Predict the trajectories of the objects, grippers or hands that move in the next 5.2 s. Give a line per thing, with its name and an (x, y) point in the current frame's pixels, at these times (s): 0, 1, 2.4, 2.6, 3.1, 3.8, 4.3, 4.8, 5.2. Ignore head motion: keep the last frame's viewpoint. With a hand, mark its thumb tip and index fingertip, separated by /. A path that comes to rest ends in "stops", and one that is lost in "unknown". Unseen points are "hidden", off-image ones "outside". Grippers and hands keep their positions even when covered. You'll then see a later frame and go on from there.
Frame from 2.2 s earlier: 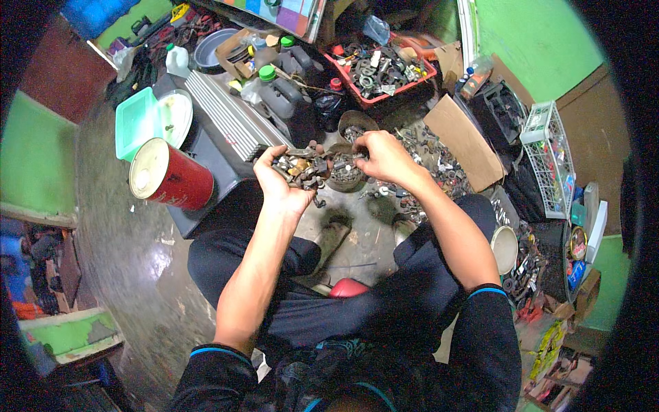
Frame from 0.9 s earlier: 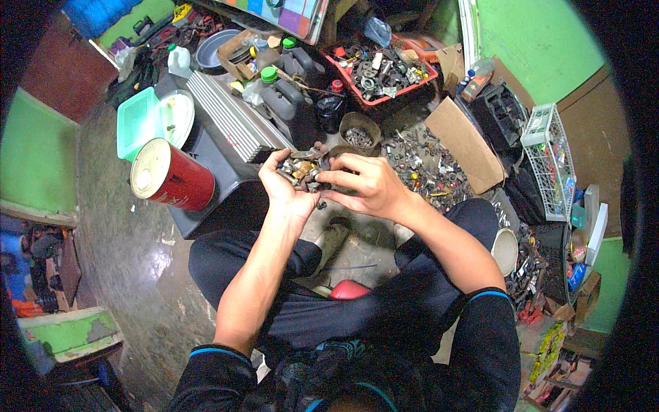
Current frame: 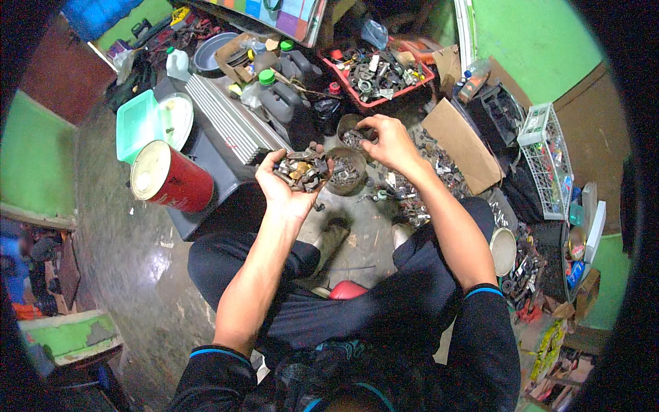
handful of mixed metal parts: (302, 171) (314, 169) stops
left hand: (282, 152)/(305, 143) (298, 148)/(313, 154) stops
right hand: (364, 143)/(361, 131) (327, 190)/(326, 172) (358, 155)/(360, 142) (355, 141)/(357, 127) (332, 182)/(331, 159) (349, 150)/(344, 141) (345, 164)/(338, 159) (336, 182)/(328, 160) (333, 180)/(329, 155)

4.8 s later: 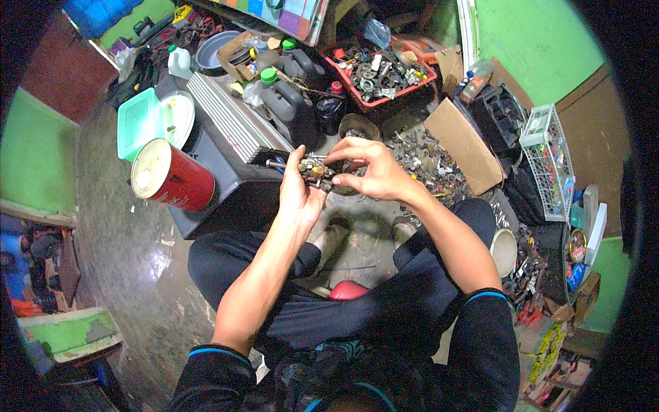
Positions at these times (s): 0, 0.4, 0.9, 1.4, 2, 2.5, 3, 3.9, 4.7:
handful of mixed metal parts: (316, 171) (315, 169) (321, 170) (320, 169) (321, 170) (307, 164) (300, 161) (313, 160) (311, 159)
left hand: (300, 146)/(312, 151) (297, 145)/(313, 148) (304, 149)/(312, 153) (302, 148)/(313, 150) (307, 150)/(312, 156) (289, 147)/(300, 148) (280, 143)/(290, 142) (292, 140)/(303, 142) (287, 141)/(310, 144)
right hand: (337, 182)/(329, 160) (334, 179)/(329, 155) (336, 174)/(334, 163) (351, 145)/(347, 142) (332, 175)/(342, 167) (365, 123)/(362, 132) (360, 156)/(357, 152) (335, 177)/(332, 152) (349, 140)/(346, 135)

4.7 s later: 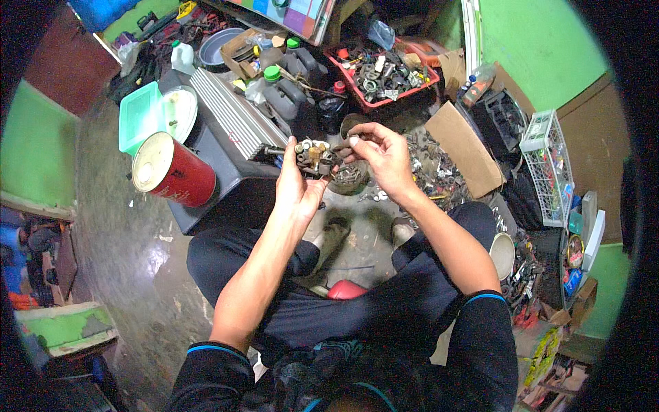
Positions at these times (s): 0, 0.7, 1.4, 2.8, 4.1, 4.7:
left hand: (289, 139)/(312, 142) (306, 146)/(315, 156) (289, 138)/(290, 147) (291, 143)/(310, 144) (293, 145)/(314, 142) (303, 147)/(316, 148)
right hand: (352, 140)/(349, 134) (332, 180)/(333, 165) (362, 149)/(369, 148) (341, 167)/(341, 147) (362, 142)/(361, 134) (339, 178)/(334, 163)

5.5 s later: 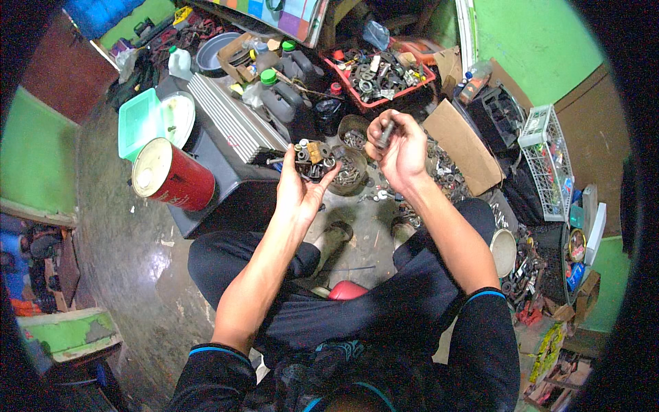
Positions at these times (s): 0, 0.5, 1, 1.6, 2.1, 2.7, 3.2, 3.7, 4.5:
handful of mixed metal parts: (313, 160) (313, 158) (311, 155) (316, 153) (318, 155) (319, 156) (319, 155) (323, 157) (328, 161)
long bolt and metal fittings: (386, 134) (373, 161) hidden hidden hidden (385, 146) (386, 145) (377, 153) (366, 151)
left hand: (290, 146)/(311, 144) (290, 147)/(311, 144) (284, 144)/(305, 139) (290, 143)/(310, 137) (295, 144)/(312, 139) (295, 143)/(313, 139) (295, 143)/(311, 138) (298, 143)/(317, 139) (307, 145)/(325, 143)
right hand: (397, 110)/(386, 122) (358, 133)/(351, 142) (329, 172)/(338, 150) (332, 164)/(345, 150) (334, 158)/(346, 140) (380, 118)/(366, 124) (386, 114)/(361, 114) (364, 136)/(353, 135) (354, 158)/(347, 148)

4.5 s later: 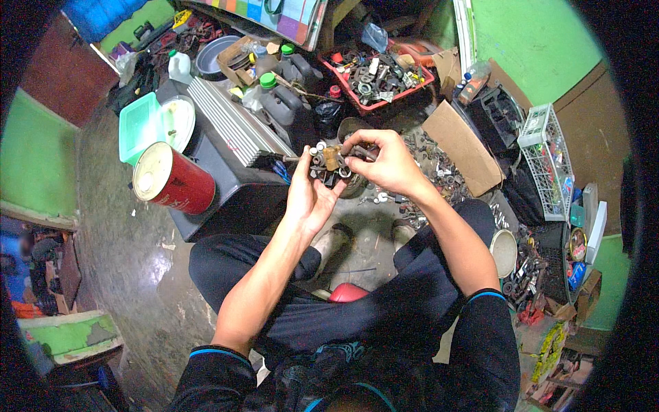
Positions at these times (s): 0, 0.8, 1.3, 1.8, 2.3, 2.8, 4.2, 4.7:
handful of mixed metal parts: (327, 164) (327, 164) (327, 163) (329, 164) (317, 157) (321, 156) (308, 155) (310, 156)
left hand: (306, 148)/(324, 146) (306, 149)/(325, 146) (305, 150)/(321, 149) (317, 149)/(325, 152) (298, 144)/(313, 142) (302, 144)/(312, 144) (285, 142)/(305, 138) (287, 141)/(310, 139)
right hand: (353, 161)/(346, 151) (350, 162)/(345, 152) (340, 162)/(352, 152) (338, 162)/(348, 158) (344, 158)/(348, 152) (332, 165)/(354, 156) (361, 135)/(355, 145) (341, 150)/(342, 153)

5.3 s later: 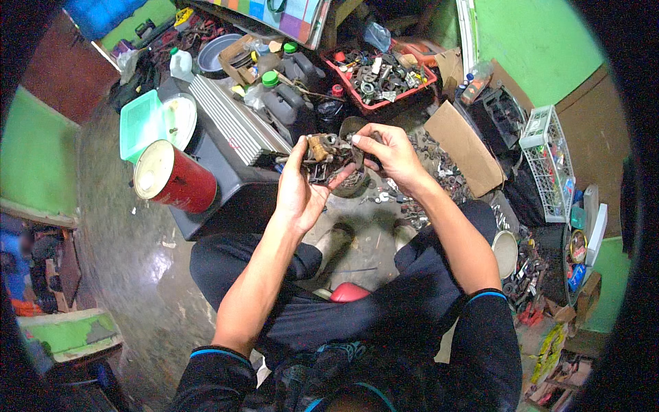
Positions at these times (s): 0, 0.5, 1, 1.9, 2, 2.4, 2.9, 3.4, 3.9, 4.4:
handful of mixed metal parts: (323, 157) (322, 153) (323, 149) (317, 148) (319, 148) (301, 137) (279, 159) (287, 157) (308, 169) (306, 167)
long bolt and metal fittings: (369, 152) (376, 150) (356, 174) (348, 178) (348, 178) (351, 168) (361, 161) (359, 156) (360, 155) (379, 153)
left hand: (303, 137)/(328, 137) (299, 141)/(323, 136) (301, 143)/(325, 133) (292, 145)/(320, 133) (293, 147)/(320, 134) (277, 137)/(306, 124) (277, 150)/(290, 147) (280, 150)/(296, 146) (289, 156)/(315, 150) (289, 161)/(309, 149)
right hand: (352, 139)/(353, 146) (363, 129)/(365, 130) (347, 146)/(345, 150) (337, 157)/(335, 159) (338, 159)/(335, 159) (339, 164)/(341, 163) (358, 150)/(358, 150) (357, 145)/(353, 140) (343, 154)/(347, 149) (382, 137)/(366, 138)

